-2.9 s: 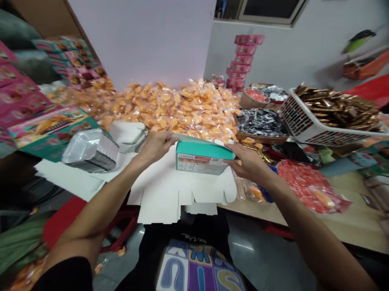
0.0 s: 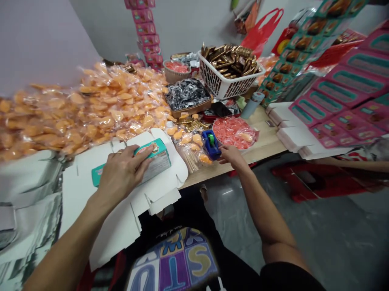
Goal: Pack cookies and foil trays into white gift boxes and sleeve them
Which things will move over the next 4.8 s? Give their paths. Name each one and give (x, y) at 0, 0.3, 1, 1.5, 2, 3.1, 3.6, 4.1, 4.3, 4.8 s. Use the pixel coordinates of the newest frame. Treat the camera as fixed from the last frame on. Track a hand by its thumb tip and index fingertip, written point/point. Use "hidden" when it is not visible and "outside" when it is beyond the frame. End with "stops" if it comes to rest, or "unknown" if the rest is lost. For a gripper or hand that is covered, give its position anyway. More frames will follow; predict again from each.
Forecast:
teal printed gift box: (134, 165) (135, 166) (137, 166) (137, 168) (134, 164) (136, 166) (138, 166) (136, 164) (138, 164) outside
left hand: (149, 160)/(153, 148) (152, 162)/(156, 150) (144, 166)/(149, 162) (144, 168)/(151, 162) (154, 158)/(149, 158) (138, 174)/(133, 164) (118, 186)/(122, 178) (120, 171)/(122, 170) (134, 173)/(125, 168) outside
right hand: (215, 151)/(216, 151) (214, 148)/(219, 150) (199, 160)/(199, 161) (147, 161)/(162, 138) (152, 166)/(161, 141) unknown

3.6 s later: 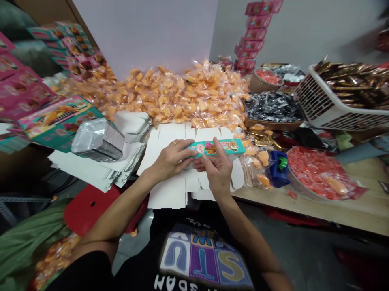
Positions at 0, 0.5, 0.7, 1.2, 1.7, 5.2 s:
teal printed gift box: (214, 151) (214, 148) (213, 149) (152, 90) (36, 105) (51, 100)
white and teal folding box: (185, 162) (185, 162) (185, 162) (185, 162) (185, 162) (198, 148)
left hand: (191, 158)/(196, 154) (203, 148)/(200, 148) (208, 156)/(202, 148) (134, 109)/(144, 99) (78, 119)/(86, 119) (182, 166)/(178, 172)
right hand: (199, 152)/(211, 135) (202, 154)/(215, 136) (202, 157)/(218, 139) unknown

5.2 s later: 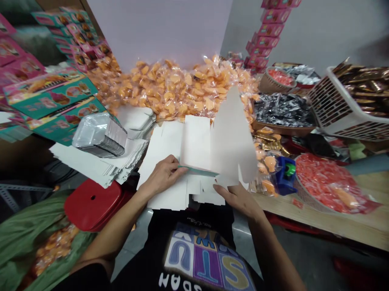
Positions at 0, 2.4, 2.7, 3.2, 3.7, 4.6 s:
white and teal folding box: (204, 150) (195, 153) (191, 151) (185, 153) (197, 160) (201, 151)
left hand: (186, 167)/(181, 173) (184, 151)/(177, 142) (177, 161)/(179, 143) (173, 147)/(164, 146) (179, 154)/(176, 150) (179, 146)/(172, 149)
right hand: (213, 183)/(212, 186) (211, 157)/(217, 164) (204, 161)/(207, 167) (182, 181)/(178, 151) unknown

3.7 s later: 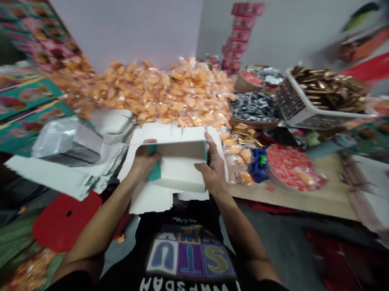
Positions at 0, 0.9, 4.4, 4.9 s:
white and teal folding box: (179, 160) (185, 151) (194, 143) (194, 143)
left hand: (160, 156)/(158, 152) (160, 147)/(154, 151) unknown

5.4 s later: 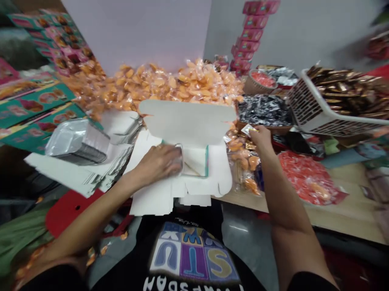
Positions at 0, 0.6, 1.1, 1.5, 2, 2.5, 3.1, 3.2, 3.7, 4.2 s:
foil tray: (172, 159) (178, 157) (176, 153) (186, 153) (187, 154) (184, 154) (177, 151) (179, 152) (181, 153) (184, 153)
small red sachet: hidden (246, 112) (250, 112) (269, 127) (225, 142) (185, 156) stops
small black sachet: hidden hidden (254, 115) (275, 120) (225, 139) (179, 158) (179, 158) (179, 158) (179, 158) hidden
left hand: (174, 162)/(176, 156) (172, 170)/(178, 176) (171, 172)/(178, 168) (186, 166)/(189, 166) (185, 168)/(187, 167) (173, 153)/(180, 152) (175, 153)/(185, 151) (172, 148)/(184, 144) (178, 142)/(177, 146) (180, 154)/(182, 153)

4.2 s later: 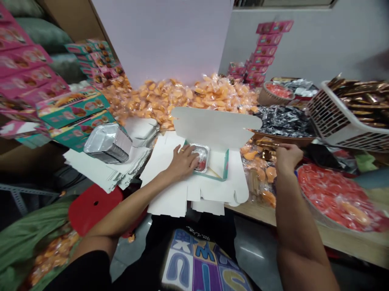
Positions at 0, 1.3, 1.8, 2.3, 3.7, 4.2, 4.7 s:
gold foil packet: (270, 145) (194, 153) stops
wrapped orange cookie: hidden hidden hidden (227, 108) (243, 151) (214, 156) (214, 156)
right hand: (283, 148)/(281, 144) (244, 156)/(233, 154) (236, 113)/(234, 108) (223, 111)/(225, 105) (251, 155)/(255, 155) (229, 161)/(224, 163) (221, 160)/(219, 162)

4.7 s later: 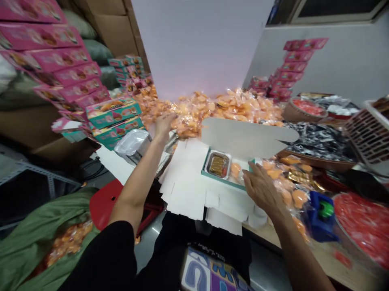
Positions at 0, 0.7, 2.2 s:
wrapped orange cookie: (175, 120) (221, 155) (220, 165)
wrapped orange cookie: hidden (250, 168) (243, 175)
left hand: (177, 111)/(173, 115) (222, 156)/(223, 145) (207, 150)/(207, 149)
right hand: (245, 175)/(240, 177) (253, 160)/(244, 155) unknown

